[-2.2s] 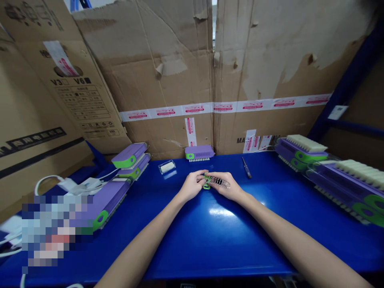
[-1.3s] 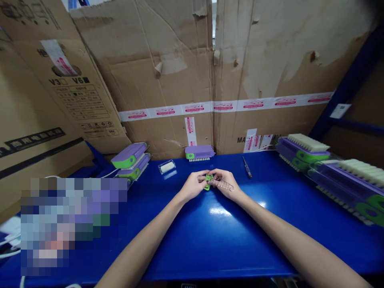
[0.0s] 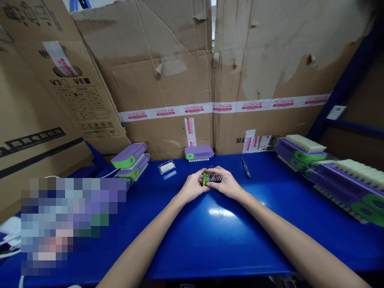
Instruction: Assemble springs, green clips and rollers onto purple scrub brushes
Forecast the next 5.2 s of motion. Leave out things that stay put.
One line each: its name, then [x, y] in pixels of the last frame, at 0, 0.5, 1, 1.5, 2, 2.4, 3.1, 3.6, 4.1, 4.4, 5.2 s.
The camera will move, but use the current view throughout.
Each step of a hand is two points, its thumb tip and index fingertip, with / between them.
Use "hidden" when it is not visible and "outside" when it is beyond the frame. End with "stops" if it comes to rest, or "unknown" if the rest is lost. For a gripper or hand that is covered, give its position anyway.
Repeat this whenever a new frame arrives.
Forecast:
green plastic end clip: [205, 179] [205, 178] [206, 176] [207, 179] [209, 176] [211, 176] [222, 169] [241, 157] [240, 157] [230, 157] [206, 171]
metal coil spring: [218, 177] [219, 177] [221, 174] [224, 172] [212, 162] [214, 168] [225, 154] [227, 154] [224, 161] [220, 161] hidden
purple scrub brush: [199, 153] [199, 153] [199, 153] [199, 153] [199, 153] [199, 153] [199, 153] [200, 153] [201, 158] [202, 160] [206, 164]
left hand: [211, 190]/[208, 169] [211, 186]/[208, 171] [206, 181]/[206, 169] [206, 181]/[206, 170] [214, 186]/[202, 177] [211, 185]/[200, 177] [205, 171]/[198, 163] [199, 165]/[196, 158] [195, 166]/[198, 151] [198, 169]/[194, 156] [203, 171]/[200, 158]
right hand: [209, 182]/[205, 171] [208, 180]/[206, 175] [207, 175]/[208, 173] [206, 174]/[209, 174] [209, 175]/[212, 163] [210, 179]/[212, 164] [221, 169]/[223, 156] [237, 158]/[241, 150] [237, 156]/[238, 150] [227, 160]/[228, 150] [209, 176]/[204, 167]

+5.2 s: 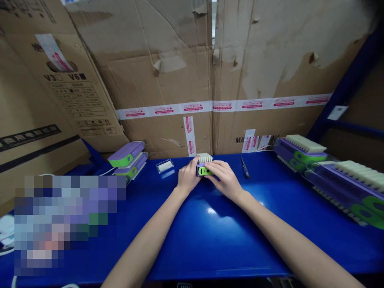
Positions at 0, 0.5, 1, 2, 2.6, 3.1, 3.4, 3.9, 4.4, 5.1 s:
green plastic end clip: [205, 170] [206, 169] [205, 169] [203, 168] [203, 169] [195, 162] [201, 171] [206, 167] [205, 169] [203, 170]
purple scrub brush: [204, 164] [205, 164] [204, 164] [203, 163] [203, 163] [201, 159] [210, 168] [212, 166] [211, 168] [210, 169]
clear plastic roller cover: [165, 167] [165, 167] [165, 167] [165, 167] [165, 167] [165, 167] [165, 167] [169, 166] [173, 164] [174, 168]
left hand: [201, 170]/[198, 157] [204, 172]/[197, 160] [205, 172]/[197, 160] [202, 170]/[196, 159] [203, 170]/[197, 160] [206, 167]/[197, 159] [212, 178]/[207, 166] [178, 161]/[174, 154] [170, 155]/[170, 159] [176, 156]/[171, 157]
right hand: [207, 176]/[202, 166] [210, 174]/[207, 162] [209, 174]/[204, 165] [209, 179]/[202, 170] [208, 180]/[200, 170] [212, 174]/[216, 153] [215, 174]/[217, 153] [216, 172]/[218, 152] [216, 173]/[217, 153] [215, 174]/[216, 154]

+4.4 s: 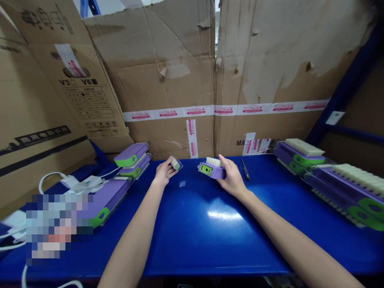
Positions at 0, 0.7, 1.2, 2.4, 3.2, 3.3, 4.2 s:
small white roller: [174, 163] [172, 163] [197, 172] [193, 169] [196, 172] [196, 172] [199, 172]
left hand: [173, 156]/[173, 160] [179, 157]/[174, 158] [211, 170]/[202, 166] [193, 167]/[190, 159] [199, 172]/[197, 163] [200, 171]/[196, 163] [203, 174]/[203, 166]
right hand: [217, 174]/[218, 155] [216, 174]/[217, 155] [216, 177]/[215, 158] [216, 171]/[214, 162] [216, 170]/[214, 161] [216, 170]/[214, 162] [216, 167]/[217, 158]

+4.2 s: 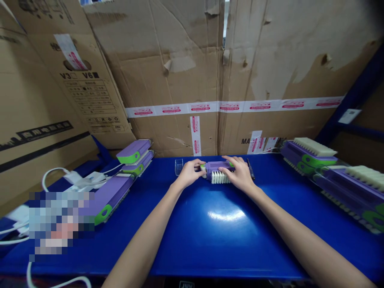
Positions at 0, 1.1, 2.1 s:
purple scrub brush: [220, 170] [220, 168] [224, 163]
small white roller: [203, 171] [203, 166] [209, 156]
left hand: [207, 173]/[207, 164] [204, 158]/[206, 162] [176, 149]/[182, 162]
right hand: [220, 166]/[222, 157] [223, 165]/[225, 158] [228, 159]/[232, 153]

